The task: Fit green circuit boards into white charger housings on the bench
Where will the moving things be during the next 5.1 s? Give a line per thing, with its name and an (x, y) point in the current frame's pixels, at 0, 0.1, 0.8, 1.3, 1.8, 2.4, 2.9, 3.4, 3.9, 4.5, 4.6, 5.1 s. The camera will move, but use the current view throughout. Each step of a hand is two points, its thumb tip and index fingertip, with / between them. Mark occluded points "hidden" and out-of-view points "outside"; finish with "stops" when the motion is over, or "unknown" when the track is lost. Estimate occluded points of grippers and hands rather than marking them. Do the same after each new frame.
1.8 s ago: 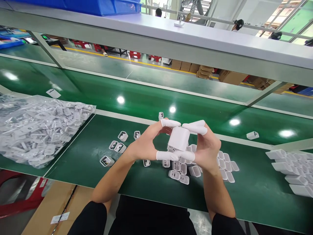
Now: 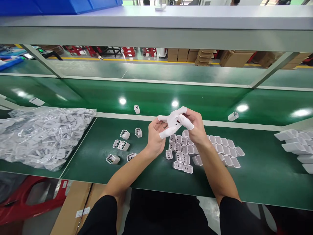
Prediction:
white charger housing: (174, 120) (172, 120) (156, 104) (150, 111) (105, 116) stops
white charger housing: (233, 116) (233, 116) (233, 116) (233, 116) (173, 127) (174, 208) (145, 191) (127, 175) (125, 168) stops
white charger housing: (150, 156) (150, 156) (150, 156) (150, 156) (150, 156) (150, 156) (150, 156) (148, 155) (144, 165) (146, 213) (149, 210) (166, 203)
green circuit board: hidden hidden hidden hidden hidden hidden (146, 161) (148, 155) (146, 165) (152, 215) (155, 213) (172, 207)
left hand: (176, 129)/(169, 120) (176, 129)/(168, 120) (158, 111)/(156, 104) (149, 113)/(151, 105) (171, 129)/(170, 124) (184, 212)/(171, 196) (157, 189)/(156, 176) (137, 173)/(132, 166) (129, 176)/(114, 171) (147, 213)/(149, 206) (148, 210)/(152, 207) (163, 202)/(168, 201)
right hand: (175, 117)/(173, 119) (174, 117)/(172, 119) (215, 104)/(197, 95) (233, 105)/(209, 97) (236, 98)/(224, 95) (261, 117)/(245, 105) (153, 162)/(152, 159) (149, 158)/(147, 153) (144, 170)/(145, 160) (153, 228)/(156, 221) (158, 226)/(158, 227) (175, 212)/(179, 218)

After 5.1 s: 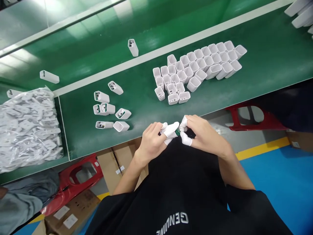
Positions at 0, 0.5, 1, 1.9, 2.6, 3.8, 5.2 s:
white charger housing: (171, 131) (174, 129) (168, 134) (172, 134) (172, 136) stops
green circuit board: (178, 132) (179, 128) (177, 131) (186, 135) (185, 136) (183, 137) hidden
left hand: (168, 133)/(172, 130) (176, 133)/(177, 120) (174, 139)/(173, 125) (179, 143)/(175, 125) (179, 145)/(175, 126) (179, 147)/(175, 128) (179, 152)/(171, 123)
right hand: (181, 133)/(186, 134) (183, 131)/(187, 131) (184, 131)/(187, 132) (185, 148)/(191, 125) (185, 149)/(189, 126) (181, 149)/(184, 125) (177, 144)/(177, 125)

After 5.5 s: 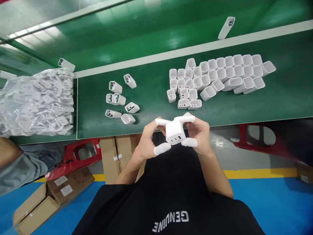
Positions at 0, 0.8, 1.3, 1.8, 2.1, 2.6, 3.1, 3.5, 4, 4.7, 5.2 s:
white charger housing: (175, 132) (155, 122) (158, 119) (158, 120) (155, 121) (150, 128) (147, 114) (153, 110) (151, 110) (151, 109) (153, 102)
left hand: (171, 148)/(171, 126) (157, 125)/(154, 118) (160, 123)/(154, 118) (161, 123)/(156, 119) (155, 123)/(154, 118) (150, 134)/(146, 123) (152, 117)/(148, 113) (155, 113)/(158, 108) (151, 113)/(154, 106) (151, 113)/(154, 108) (152, 103)/(156, 98)
right hand: (181, 145)/(177, 123) (156, 123)/(156, 116) (159, 118)/(158, 115) (159, 117)/(159, 116) (155, 120)/(156, 117) (151, 131)/(151, 122) (162, 123)/(159, 116) (164, 122)/(160, 119) (161, 123)/(160, 122) (159, 123)/(160, 122) (164, 120)/(161, 122)

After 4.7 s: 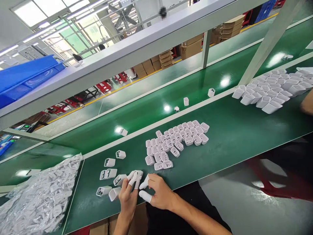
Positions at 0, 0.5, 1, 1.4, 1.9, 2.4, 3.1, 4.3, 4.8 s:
white charger housing: (135, 178) (133, 173) (135, 172) (130, 173) (112, 177) (103, 186) (127, 179) (96, 152) (101, 137)
left hand: (136, 181)/(138, 176) (135, 173)/(137, 167) (140, 172)/(143, 169) (137, 169)/(139, 170) (115, 175)/(121, 169) (108, 180)/(114, 176) (140, 172)/(141, 174) (99, 150)/(94, 147) (113, 135)/(109, 131)
right hand: (140, 192)/(142, 192) (144, 189)/(143, 190) (146, 188)/(143, 188) (146, 185)/(144, 186) (147, 184)/(146, 185) (147, 184)/(145, 185) (145, 183)/(144, 184) stops

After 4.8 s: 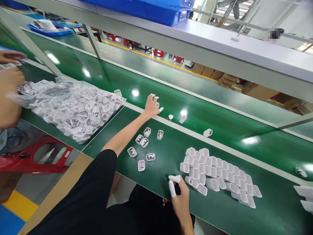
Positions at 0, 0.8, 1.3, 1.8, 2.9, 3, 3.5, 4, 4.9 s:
white charger housing: (156, 104) (142, 97) stops
green circuit board: (171, 117) (171, 123) (183, 130) (253, 156) (224, 154) (223, 154) (220, 155) (217, 152) hidden
white charger housing: (183, 118) (183, 118) (167, 114) (168, 111) (202, 142) (202, 142) (204, 143) (207, 142) (222, 146)
left hand: (162, 110)/(161, 103) (165, 129)/(166, 122) (167, 121)/(167, 115) (172, 118)/(172, 112) (210, 147)/(232, 138) (209, 147)/(231, 138) (208, 148)/(231, 139) (208, 146)/(230, 138) (220, 162)/(225, 135)
right hand: (172, 181)/(169, 179) (174, 147)/(174, 136) (176, 134)/(178, 124) (254, 162)/(263, 139) (223, 162)/(250, 148) (224, 163)/(253, 150) (218, 160)/(246, 150) (215, 159)/(236, 145) (213, 153)/(227, 138)

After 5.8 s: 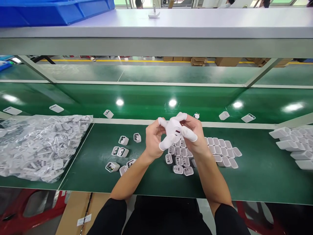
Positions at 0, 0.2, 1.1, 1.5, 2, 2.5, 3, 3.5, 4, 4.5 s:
white charger housing: (174, 129) (174, 128) (175, 129) (168, 112) (153, 109) (127, 109) stops
green circuit board: (197, 116) (197, 116) (197, 116) (197, 116) (197, 116) (189, 117) (195, 136) (223, 119) (229, 117) (192, 133)
white charger housing: (224, 116) (224, 116) (224, 116) (224, 116) (224, 116) (224, 116) (224, 116) (224, 116) (174, 114) (140, 140)
left hand: (179, 138)/(167, 132) (178, 135)/(170, 129) (177, 133)/(170, 131) (171, 113)/(163, 115) (159, 112)/(156, 107) (168, 117)/(166, 114) (177, 142)/(171, 125) (179, 113)/(173, 110) (182, 116)/(175, 113) (175, 142)/(174, 119)
right hand: (177, 131)/(175, 127) (174, 130)/(176, 125) (173, 127)/(175, 126) (252, 114)/(201, 102) outside/(229, 110) (237, 116)/(215, 110) (179, 137)/(173, 125) (202, 123)/(205, 107) (233, 116)/(216, 107) (185, 142)/(198, 119)

